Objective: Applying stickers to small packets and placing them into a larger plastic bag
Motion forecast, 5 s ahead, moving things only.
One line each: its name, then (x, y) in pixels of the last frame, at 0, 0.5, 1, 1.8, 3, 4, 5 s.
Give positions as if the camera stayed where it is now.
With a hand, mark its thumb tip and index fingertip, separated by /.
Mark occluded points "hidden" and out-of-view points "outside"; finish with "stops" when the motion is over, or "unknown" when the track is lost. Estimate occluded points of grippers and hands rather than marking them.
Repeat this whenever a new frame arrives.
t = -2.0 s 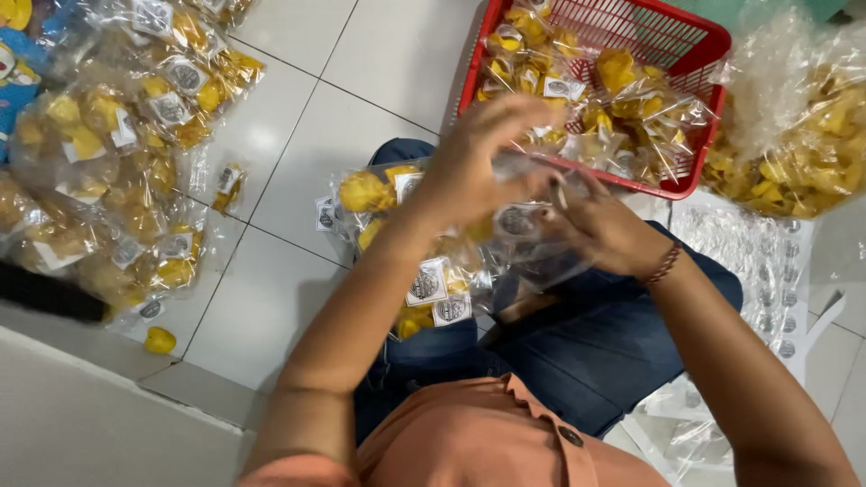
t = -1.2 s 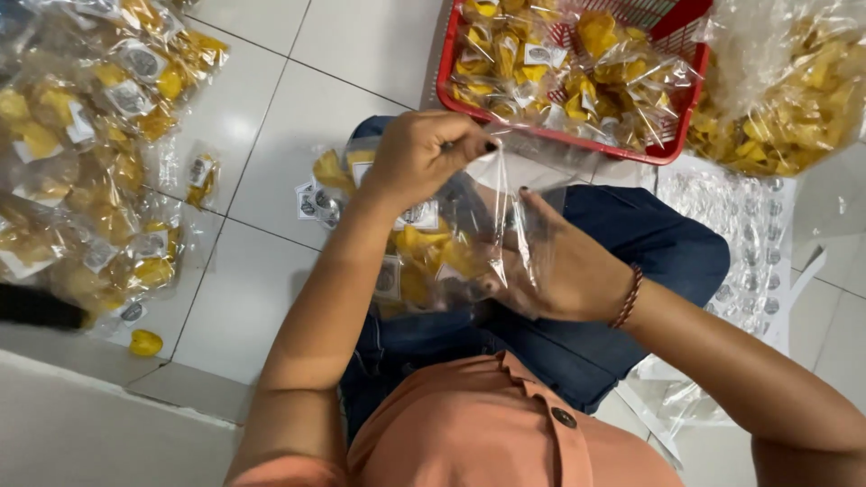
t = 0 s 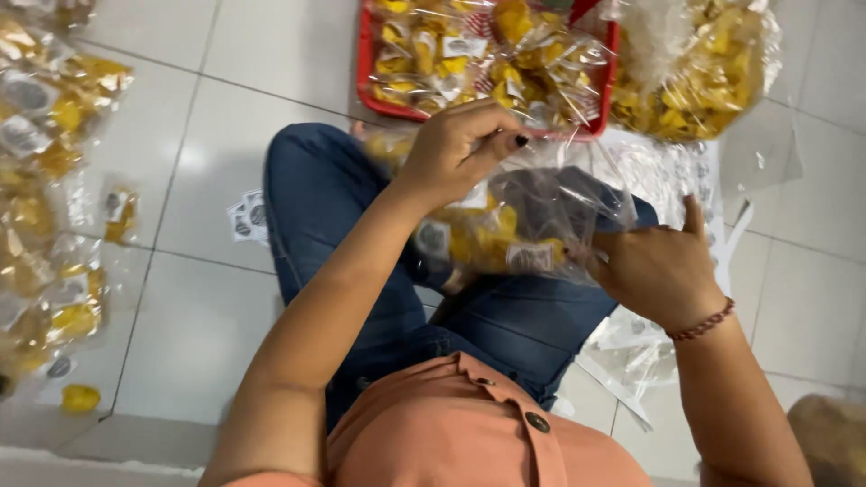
large clear plastic bag: (494, 210) (554, 220) (557, 225) (542, 221) (542, 222) (560, 220) (563, 228)
small yellow chip packet with sticker: (518, 254) (562, 258) (553, 258) (545, 266) stops
small yellow chip packet with sticker: hidden hidden hidden hidden (567, 77) (604, 121) (575, 278)
left hand: (519, 138)/(523, 145) (595, 226)/(593, 200) (568, 322)/(585, 293) (545, 298)/(570, 225) (454, 265)/(475, 214) (497, 173)/(509, 177) (543, 268)/(542, 239)
right hand: (578, 252)/(605, 263) (607, 293)/(604, 291) (654, 292)/(705, 272) (579, 281)/(588, 275) (578, 95)/(587, 83) (669, 140)/(659, 131) (605, 295)/(590, 279)

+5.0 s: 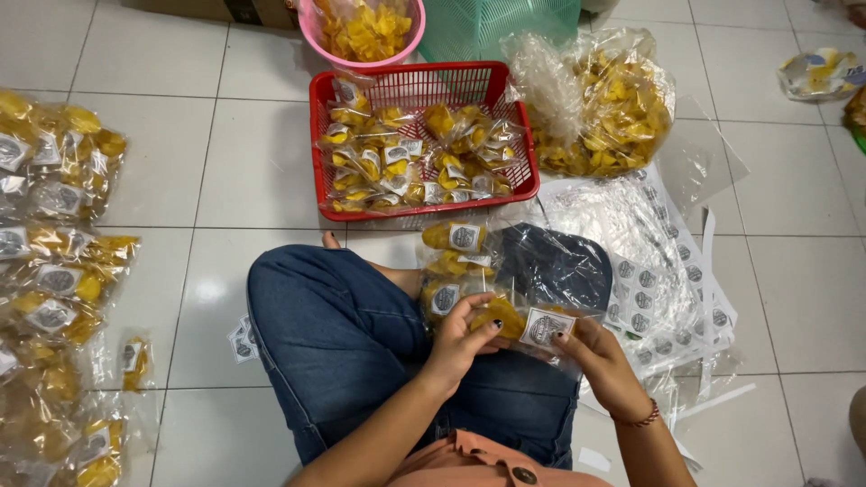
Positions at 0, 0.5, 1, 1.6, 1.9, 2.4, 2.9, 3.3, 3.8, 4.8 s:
large clear plastic bag: (507, 284) (515, 281) (512, 286) (512, 286) (518, 292) (533, 280) (522, 276) (517, 278) (514, 282) (512, 292)
small yellow chip packet with sticker: (530, 326) (699, 340) (615, 341) (640, 341) (649, 349) (709, 294) (572, 269) hidden hidden (537, 315)
left hand: (498, 325)/(494, 298) (512, 308)/(517, 292) (582, 345)/(563, 331) (579, 342)/(570, 343) (578, 336)/(560, 337) (564, 335)/(549, 336) (601, 313)/(567, 300) (590, 272)/(573, 277) (617, 309)/(603, 305) (518, 369)/(537, 344)
right hand: (558, 336)/(546, 324) (744, 350)/(731, 331) (645, 344)/(631, 330) (679, 350)/(667, 341) (688, 363)/(673, 354) (751, 320)/(759, 329) (587, 280)/(576, 267) (583, 296)/(571, 300) (568, 297)/(565, 299) (565, 316)/(561, 303)

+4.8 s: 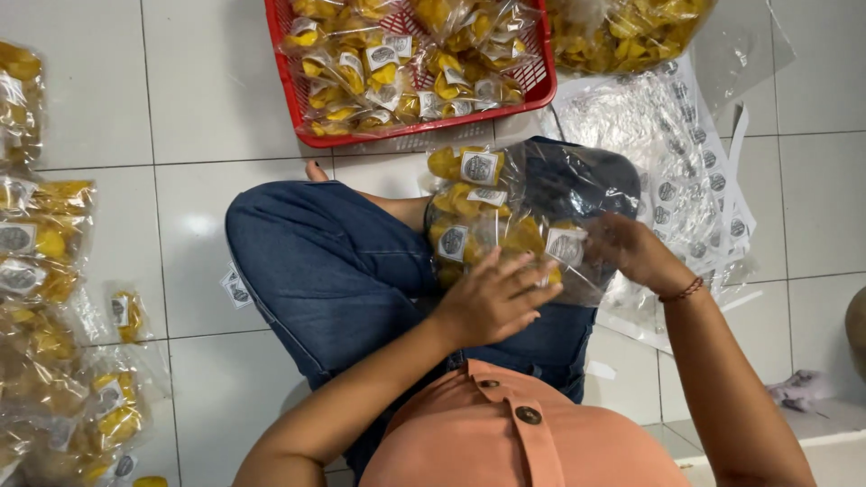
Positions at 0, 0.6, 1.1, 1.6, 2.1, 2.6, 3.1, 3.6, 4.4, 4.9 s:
large clear plastic bag: (528, 223) (511, 220) (505, 218) (504, 213) (516, 211) (547, 218) (550, 219) (542, 216) (536, 220) (524, 225)
small yellow chip packet with sticker: hidden hidden (370, 71) (359, 70) outside (778, 191) (743, 233) (597, 183) (576, 185) (550, 202)
left hand: (538, 311)/(561, 285) (529, 320)/(558, 291) (466, 299)/(484, 272) (456, 301)/(473, 270) (480, 256)/(490, 244) (564, 201)/(571, 188) (666, 231)/(602, 242) (638, 226)/(623, 232) (610, 181)/(604, 169) (549, 154)/(553, 150)
right hand: (586, 246)/(581, 230) (619, 218)/(615, 201) (423, 79)/(414, 70) (379, 73)/(381, 80) outside (860, 207)/outside (821, 244)/(843, 222) (659, 173)/(665, 149) (611, 167)/(609, 153) (592, 202)/(586, 188)

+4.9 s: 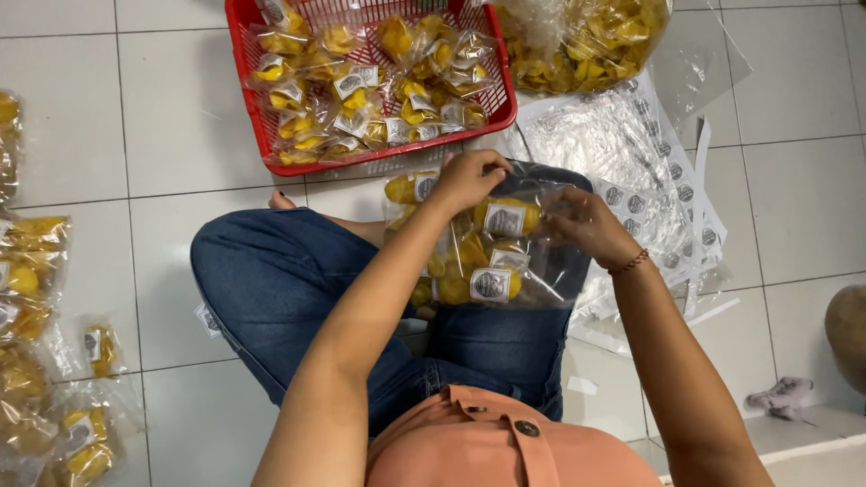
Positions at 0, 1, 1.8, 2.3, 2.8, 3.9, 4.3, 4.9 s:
large clear plastic bag: (484, 241) (494, 256) (495, 253) (495, 248) (501, 254) stops
small yellow chip packet with sticker: (495, 257) (503, 282) (508, 280) (508, 280) (508, 280) hidden hidden hidden
small yellow chip packet with sticker: (506, 218) (513, 244) (514, 234) stops
small yellow chip packet with sticker: (353, 87) (353, 87) (353, 87) (350, 85) (543, 108) (634, 249) (581, 211) (602, 221)
left hand: (505, 172)/(510, 167) (445, 175)/(446, 158) (364, 134)/(371, 114) (344, 110)/(347, 92) (513, 178)/(534, 164) (595, 266)/(587, 266) (617, 270)/(606, 270) (618, 271)/(607, 269)
right hand: (544, 217)/(540, 204) (628, 239)/(619, 237) (581, 243)/(579, 245) (578, 238)/(580, 230) (678, 255)/(657, 218) (670, 253)/(660, 252) (607, 208)/(603, 210) (600, 256)/(616, 224)

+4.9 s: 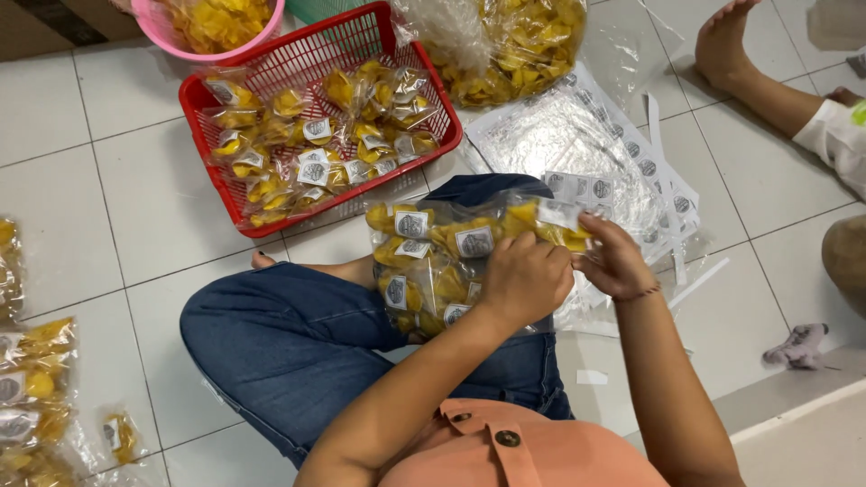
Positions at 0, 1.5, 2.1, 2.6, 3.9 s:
large clear plastic bag: (463, 268) (450, 259) (448, 266) (466, 260) (437, 266)
small yellow chip packet with sticker: (548, 221) (466, 214) (421, 231) (421, 231) hidden
small yellow chip packet with sticker: (273, 189) (273, 189) (273, 189) (267, 189) (515, 213)
left hand: (567, 265)/(557, 266) (563, 261)/(549, 267) (515, 249)/(497, 251) (317, 213)/(311, 195) (571, 283)/(579, 265)
right hand: (560, 252)/(568, 219) (509, 238)/(506, 222) (515, 250)/(519, 231) (529, 233)/(538, 244) (594, 262)/(567, 227)

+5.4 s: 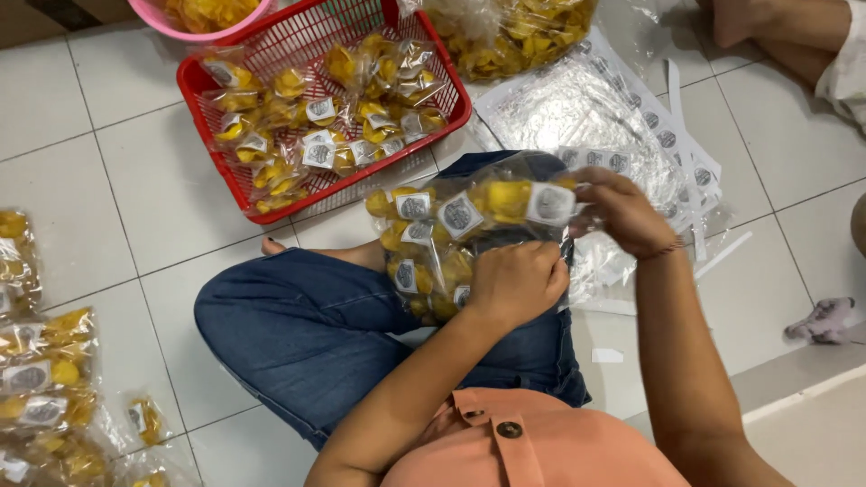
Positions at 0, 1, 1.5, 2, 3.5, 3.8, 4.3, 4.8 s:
large clear plastic bag: (467, 243) (463, 242) (474, 248) (472, 237) (353, 401) (371, 375) (393, 343) (382, 361)
small yellow chip packet with sticker: (532, 203) (458, 255) (465, 250) (436, 256) hidden hidden hidden hidden
left hand: (560, 265)/(544, 271) (561, 258)/(546, 262) (520, 176)/(530, 134) (444, 144)/(446, 133) (270, 403)/(282, 428) (287, 401)/(311, 414) (288, 422)/(313, 430) (302, 457)/(321, 448)
right hand: (577, 188)/(560, 179) (533, 252)/(521, 238) (587, 291)/(572, 256) (609, 259)/(615, 229) (502, 274)/(494, 283) (511, 257)/(501, 256) (473, 268)/(467, 243) (481, 254)/(462, 246)

